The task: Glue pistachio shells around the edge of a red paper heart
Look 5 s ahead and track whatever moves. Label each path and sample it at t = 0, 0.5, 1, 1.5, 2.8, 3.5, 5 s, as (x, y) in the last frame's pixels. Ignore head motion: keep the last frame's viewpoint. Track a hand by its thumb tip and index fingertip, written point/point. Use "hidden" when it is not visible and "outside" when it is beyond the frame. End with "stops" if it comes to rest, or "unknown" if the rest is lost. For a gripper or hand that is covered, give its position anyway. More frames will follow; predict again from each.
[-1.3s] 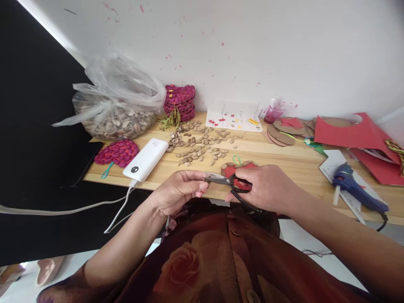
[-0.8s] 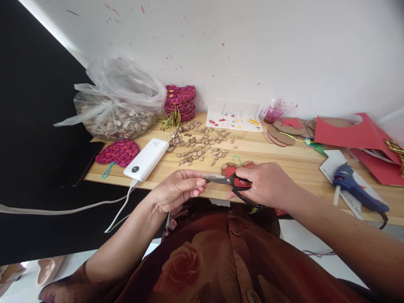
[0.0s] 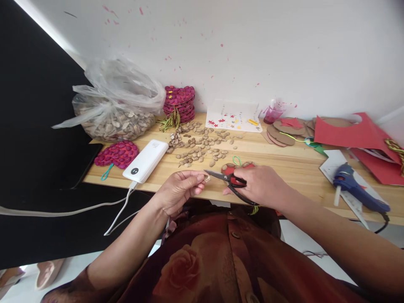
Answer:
black scissors: (231, 181) (237, 171) (250, 172) (282, 160) (286, 156) stops
left hand: (206, 179)/(206, 177) (206, 160)/(204, 156) (186, 158)/(186, 157) (182, 160)/(184, 165) (188, 160)/(191, 161) (168, 136)/(168, 135) (147, 130)/(151, 132)
right hand: (224, 188)/(235, 184) (220, 176)/(233, 188) (235, 183)/(247, 190) (283, 162)/(290, 171) (280, 177)/(281, 178) (279, 178)/(280, 179) (278, 184)/(278, 182)

